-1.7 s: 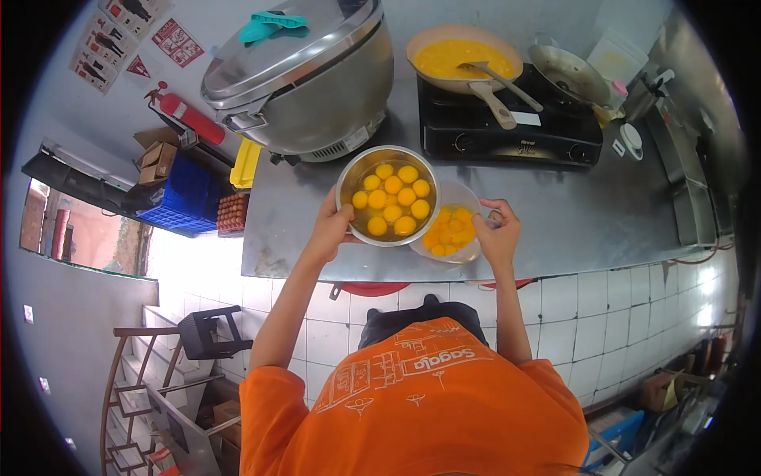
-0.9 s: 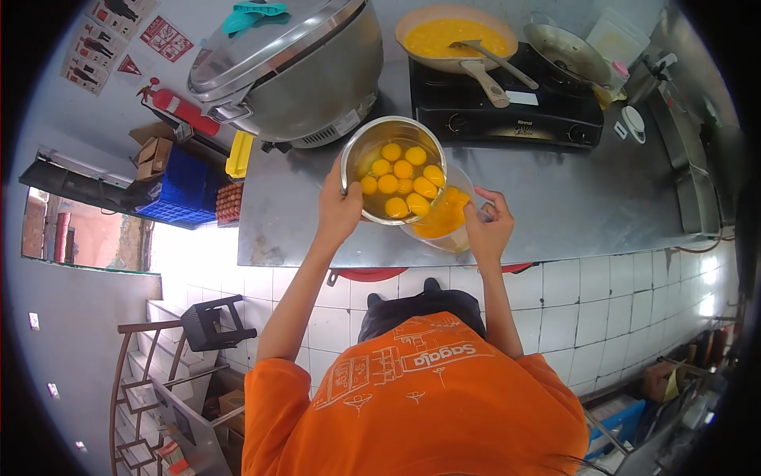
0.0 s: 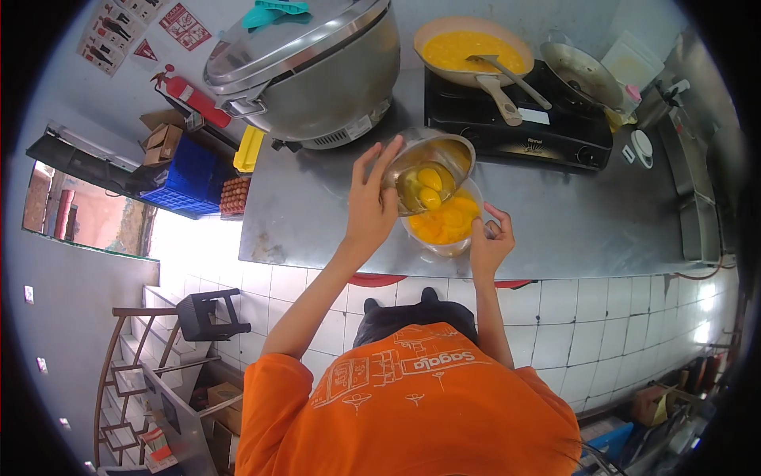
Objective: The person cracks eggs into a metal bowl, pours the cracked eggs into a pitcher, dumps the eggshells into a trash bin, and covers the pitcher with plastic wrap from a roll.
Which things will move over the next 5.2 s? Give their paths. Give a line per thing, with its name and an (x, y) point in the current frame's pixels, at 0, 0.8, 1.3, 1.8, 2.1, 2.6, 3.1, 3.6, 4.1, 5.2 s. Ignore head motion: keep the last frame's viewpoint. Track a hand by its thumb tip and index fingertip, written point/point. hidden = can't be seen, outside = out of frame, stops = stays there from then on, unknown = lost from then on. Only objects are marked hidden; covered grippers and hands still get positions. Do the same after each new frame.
stainless steel bowl: (428, 175) (370, 196) (271, 199) (243, 207) (228, 183) (242, 201) (220, 196) (235, 196) stops
clear plastic pitcher of eggs: (445, 219) (382, 232) (273, 238) (257, 218) (249, 207) stops
left hand: (384, 189)/(399, 144) (333, 219)/(335, 217) (227, 233)/(215, 231) (199, 234)/(189, 237) (191, 205)/(181, 192) (216, 203)/(222, 205) (211, 193)/(208, 180) (230, 194)/(229, 184) (221, 214)/(219, 212) (252, 432)/(260, 428)
right hand: (478, 220)/(487, 205) (402, 211)/(408, 200) (277, 231)/(284, 223) (249, 215)/(258, 209) (264, 216)/(270, 211) (260, 265)/(283, 273) (216, 293)/(224, 291) (215, 286)/(221, 287) (211, 325)/(216, 329) (213, 419)/(221, 417)

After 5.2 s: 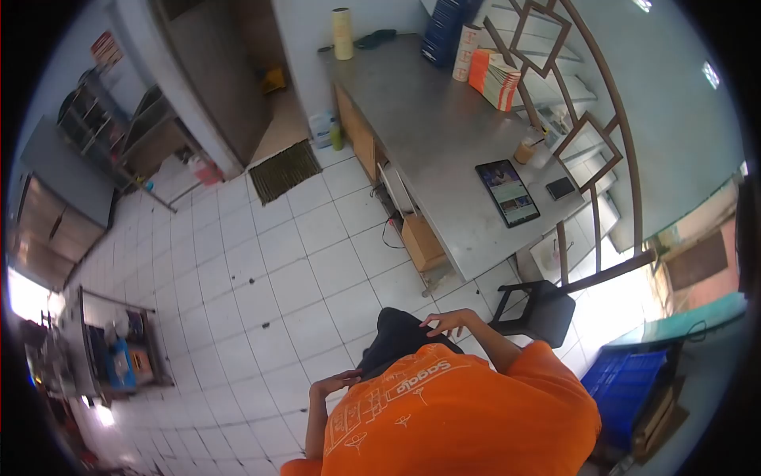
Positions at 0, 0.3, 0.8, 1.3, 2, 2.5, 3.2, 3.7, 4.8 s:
roll of plastic wrap: (342, 33) (342, 33) (342, 33) (344, 32) (343, 81) (286, 119) (223, 264) (273, 251) (410, 354)
cup of iced coffee with straw: (528, 145) (528, 145) (528, 145) (528, 145) (521, 126) (417, 36) (373, 100) (497, 130) (536, 146)
left hand: (360, 377)/(361, 369) (305, 293)/(299, 286) (310, 51)/(309, 60) (354, 35)/(335, 34) (348, 82)/(336, 83) (297, 123)/(279, 126) (235, 263)/(215, 268) (286, 249)/(258, 256) (430, 350)/(392, 360)
right hand: (427, 337)/(424, 326) (412, 253)/(417, 258) (423, 130)/(425, 133) (500, 138)/(519, 156) (508, 124)/(529, 125) (412, 36)/(436, 23) (377, 95)/(396, 65) (475, 130)/(508, 92) (517, 165)/(523, 153)

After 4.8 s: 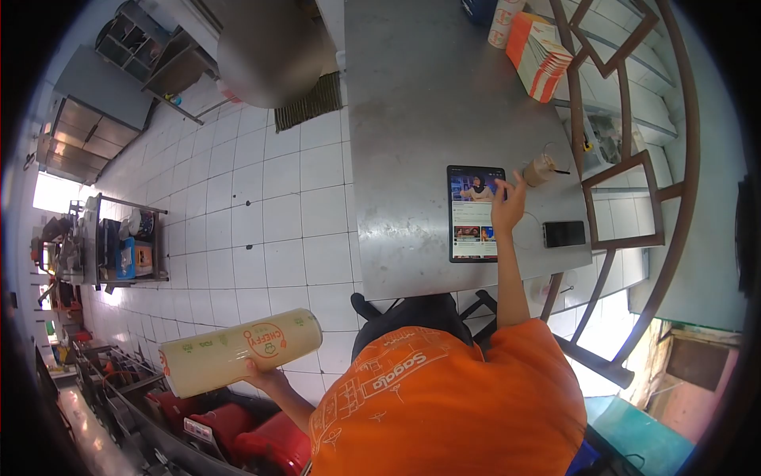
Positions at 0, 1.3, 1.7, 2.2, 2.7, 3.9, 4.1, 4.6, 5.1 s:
roll of plastic wrap: (241, 352) (169, 399) (164, 418) (191, 463) outside outside outside outside outside
left hand: (247, 360)/(235, 347) (183, 408)/(169, 400) (165, 420)/(156, 435) (186, 471)/outside outside outside outside (237, 470)/(243, 470) (265, 377)/(277, 366)
right hand: (500, 185)/(515, 172) (166, 400)/(152, 375) (163, 413)/(160, 408) (180, 457)/(194, 465) outside outside outside outside outside

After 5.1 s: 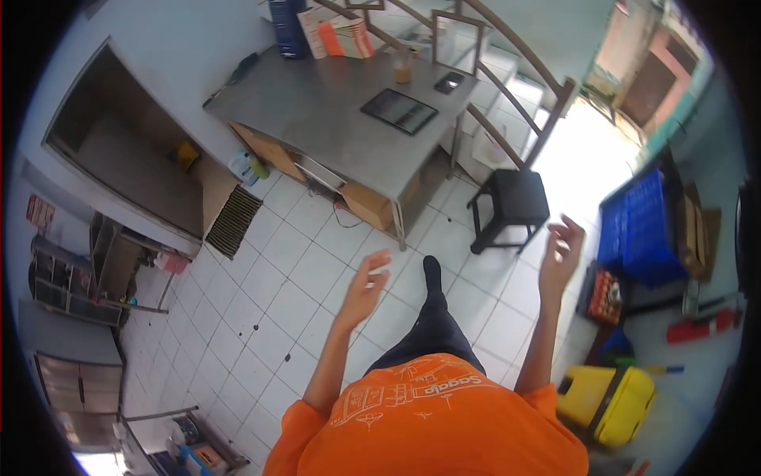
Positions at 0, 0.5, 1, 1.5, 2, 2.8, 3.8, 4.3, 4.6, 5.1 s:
left hand: (388, 274)/(386, 252) (362, 109)/(357, 118) (364, 103)/(358, 114) (360, 96)/(359, 113) (359, 97)/(359, 113) (425, 366)/(420, 358) outside outside outside outside
right hand: (555, 232)/(563, 217) (404, 90)/(397, 79) (400, 91)/(394, 81) (401, 89)/(394, 81) (401, 90)/(394, 82) (356, 291)/(355, 296) outside outside outside outside

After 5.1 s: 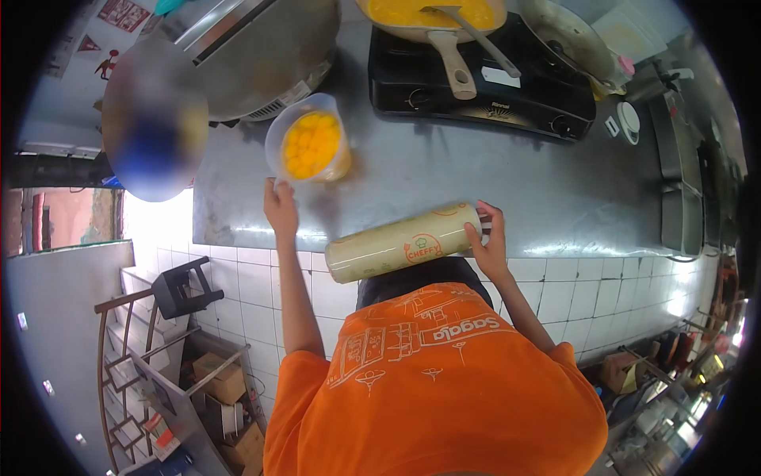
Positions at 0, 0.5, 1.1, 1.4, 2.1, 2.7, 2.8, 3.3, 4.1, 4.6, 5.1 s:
roll of plastic wrap: (404, 243) (394, 249) (386, 252) (389, 250) (379, 250) (371, 253) (369, 253) (354, 249) (370, 247) (388, 246) (392, 240)
left hand: (290, 185)/(294, 184) (407, 245)/(407, 233) (407, 243)/(404, 237) (403, 241)/(399, 230) (400, 239)/(399, 231) (383, 232)/(384, 224) (386, 235)/(388, 226) (400, 239)/(397, 233) (403, 235)/(400, 224) (393, 258)/(382, 247) (368, 263)/(358, 247)
right hand: (469, 227)/(480, 206) (436, 239)/(426, 218) (445, 244)/(429, 218) (434, 247)/(422, 218) (419, 238)/(404, 208) (409, 235)/(391, 202) (410, 235)/(389, 202) (410, 240)/(399, 200) (405, 242)/(394, 203) (419, 254)/(424, 244) (442, 244)/(450, 235)

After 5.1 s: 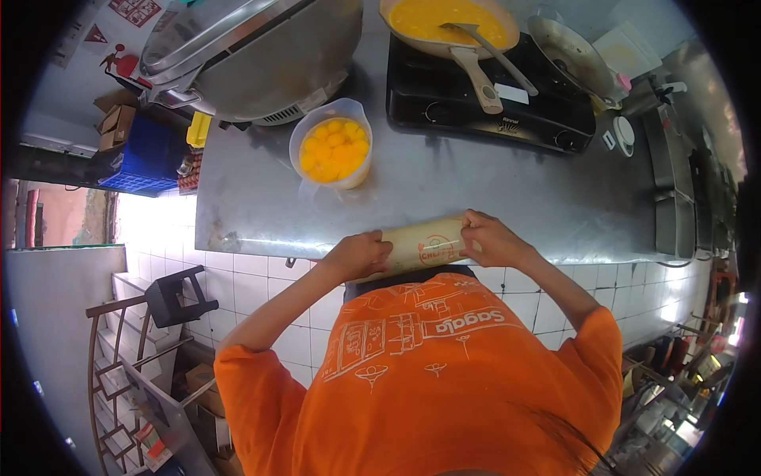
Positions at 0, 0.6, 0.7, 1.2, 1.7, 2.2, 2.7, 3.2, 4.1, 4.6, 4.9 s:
roll of plastic wrap: (416, 246) (413, 241) (411, 240) (392, 251) (354, 206) (322, 170) (354, 190) (368, 199) (368, 199) (378, 198) (381, 196)
left hand: (388, 270)/(378, 254) (366, 278)/(354, 268) (366, 283)/(356, 274) (331, 302)/(322, 306) (270, 227)/(261, 236) (220, 154)/(219, 155) (250, 128)/(256, 135) (293, 173)/(292, 176) (309, 186)/(307, 181) (265, 139)/(261, 135) (388, 150)/(387, 147)
right hand: (462, 250)/(469, 242) (467, 250)/(470, 244) (469, 254)/(470, 246) (469, 223)/(468, 222) (426, 114)/(431, 114) (364, 35)/(370, 37) (349, 61)/(351, 62) (362, 99)/(356, 100) (368, 136)/(370, 124) (392, 133)/(394, 127) (401, 159)/(399, 142)

